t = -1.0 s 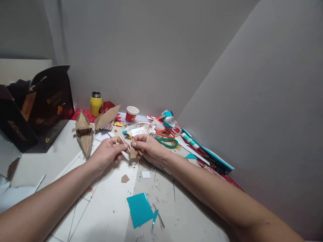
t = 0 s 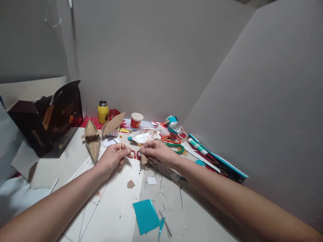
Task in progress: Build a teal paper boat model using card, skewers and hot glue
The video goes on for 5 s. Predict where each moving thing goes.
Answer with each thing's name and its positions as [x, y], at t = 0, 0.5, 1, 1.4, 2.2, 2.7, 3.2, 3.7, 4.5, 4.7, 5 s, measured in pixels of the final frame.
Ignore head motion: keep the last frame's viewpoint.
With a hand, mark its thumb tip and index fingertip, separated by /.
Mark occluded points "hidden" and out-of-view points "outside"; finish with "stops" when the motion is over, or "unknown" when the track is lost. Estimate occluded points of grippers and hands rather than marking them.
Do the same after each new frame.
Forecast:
joined wooden skewers: [124, 144] [121, 142] [124, 147] [126, 149] [131, 152] [136, 156] [139, 156] [137, 154] [115, 141] [116, 142] [119, 141]
pair of skewer oars with cardboard blades: [142, 153] [140, 157] [140, 157] [140, 157] hidden hidden hidden hidden [131, 152] [143, 150] [150, 150]
small teal paper square with white back: [151, 181] [151, 181] [151, 181] [153, 179] [156, 176] [151, 171] [149, 174] [151, 175] [151, 181] stops
left hand: [134, 149]/[129, 153] [134, 149]/[128, 152] [137, 153]/[133, 153] [137, 152]/[134, 158] [142, 157]/[139, 161] [149, 161]/[143, 166] [151, 161]/[144, 166] [151, 161]/[143, 163] [129, 146]/[125, 149] [129, 146]/[126, 149] [133, 147]/[130, 152]
right hand: [139, 150]/[143, 153] [150, 147]/[148, 146] [164, 176]/[162, 177] [157, 185]/[158, 190] [160, 181]/[155, 174] [152, 175]/[155, 171] [151, 176]/[152, 173] [154, 176]/[155, 172] [138, 157]/[139, 160] [145, 153]/[146, 157] [155, 152]/[156, 156]

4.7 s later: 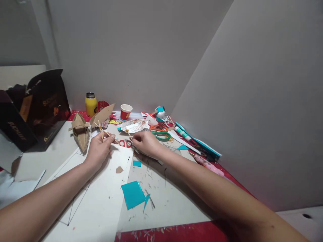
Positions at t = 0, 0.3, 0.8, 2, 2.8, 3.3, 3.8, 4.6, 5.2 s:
joined wooden skewers: [103, 132] [106, 131] [116, 137] [117, 148] [116, 145] [116, 144] [106, 162] [120, 143] [119, 156]
pair of skewer oars with cardboard blades: [131, 139] [137, 137] [129, 141] hidden hidden hidden hidden [131, 146] hidden
left hand: [117, 134]/[114, 138] [119, 135]/[117, 140] [130, 142]/[127, 149] [120, 131]/[118, 140] [118, 128]/[114, 136] [116, 125]/[113, 135] [98, 118]/[100, 120] [122, 142]/[127, 144] [127, 146]/[128, 153]
right hand: [133, 141]/[134, 145] [140, 139]/[142, 142] [134, 143]/[135, 147] [117, 152]/[126, 157] [116, 155]/[125, 159] [118, 152]/[125, 160] [122, 167]/[128, 176] [151, 125]/[150, 130] [132, 137]/[133, 141]

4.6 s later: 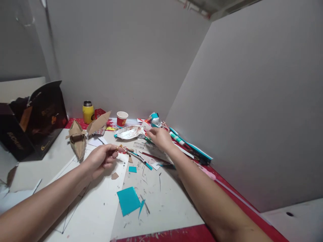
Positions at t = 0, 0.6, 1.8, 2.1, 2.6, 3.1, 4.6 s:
joined wooden skewers: [116, 150] [115, 163] [122, 152] [123, 153] [122, 152] [123, 151] [123, 153]
left hand: [118, 149]/[122, 151] [122, 153]/[123, 159] [126, 151]/[126, 158] [128, 152]/[128, 159] [126, 150]/[126, 155] [127, 147]/[127, 153] [127, 150]/[131, 155]
right hand: [145, 132]/[145, 136] [126, 144]/[128, 148] [127, 142]/[132, 153] [130, 146]/[132, 152] [135, 137]/[138, 143] [129, 138]/[131, 146] [140, 146]/[143, 152]

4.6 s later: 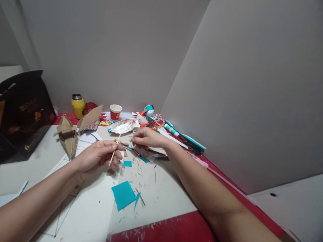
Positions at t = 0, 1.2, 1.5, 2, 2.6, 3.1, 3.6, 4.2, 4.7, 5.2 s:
joined wooden skewers: [115, 149] [107, 144] [106, 143] [107, 148] [108, 149] [111, 147] [110, 145] [100, 138] [103, 138] [104, 136]
pair of skewer oars with cardboard blades: [125, 149] [125, 149] [125, 149] [125, 149] [125, 149] [125, 149] [125, 149] [125, 149] [120, 141] [121, 135]
silver foil plate: [123, 126] [123, 126] [123, 127] [117, 127] [118, 131] [119, 131] [119, 131] [120, 131] [117, 131] [117, 131]
left hand: [119, 146]/[124, 151] [114, 143]/[115, 146] [114, 142]/[117, 144] [111, 142]/[109, 138] [111, 144]/[111, 141] [114, 143]/[116, 142] [115, 143]/[115, 146] [102, 135]/[103, 137] [105, 137]/[105, 141] [104, 137]/[108, 139]
right hand: [134, 141]/[137, 146] [135, 135]/[137, 138] [135, 135]/[137, 133] [135, 134]/[137, 137] [125, 138]/[126, 142] [118, 148]/[119, 152] [120, 143]/[123, 149] [125, 140]/[128, 146] [123, 143]/[122, 143] [125, 136]/[126, 138]

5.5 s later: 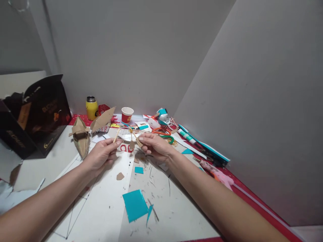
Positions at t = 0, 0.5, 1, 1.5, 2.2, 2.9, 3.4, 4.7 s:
joined wooden skewers: [117, 136] [118, 143] [116, 138] [115, 138] [117, 149] [122, 151] [122, 149] [119, 151]
pair of skewer oars with cardboard blades: [134, 140] [129, 146] [130, 149] [129, 146] [127, 147] [127, 150] [126, 151] [129, 150]
left hand: [124, 142]/[123, 144] [128, 148]/[124, 153] [118, 140]/[121, 142] [116, 139]/[120, 142] [122, 140]/[117, 142] [124, 142]/[117, 143] [122, 141]/[116, 144] [127, 146]/[126, 147]
right hand: [137, 139]/[139, 141] [134, 145]/[135, 147] [133, 146]/[135, 147] [132, 145]/[133, 144] [131, 148]/[130, 146] [129, 151]/[128, 149] [128, 153]/[127, 150] [135, 145]/[133, 145]

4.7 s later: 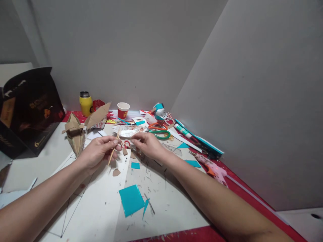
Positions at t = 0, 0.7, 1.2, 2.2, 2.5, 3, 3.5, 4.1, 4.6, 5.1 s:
joined wooden skewers: [114, 148] [125, 151] [124, 150] [127, 146] [111, 146] [120, 153] [124, 151] [125, 160] [118, 149] [113, 145]
left hand: [121, 143]/[121, 144] [124, 158]/[128, 168] [122, 159]/[119, 171] [129, 142]/[133, 153] [118, 134]/[118, 135] [123, 142]/[122, 145] [131, 148]/[130, 148] [132, 151]/[131, 153] [123, 143]/[123, 142] [119, 139]/[118, 138]
right hand: [130, 141]/[129, 141] [133, 159]/[128, 163] [128, 160]/[128, 162] [152, 140]/[148, 156] [158, 116]/[158, 121] [123, 165]/[127, 168] [122, 162]/[128, 167] [129, 159]/[131, 167] [142, 154]/[142, 157] [152, 146]/[152, 151]

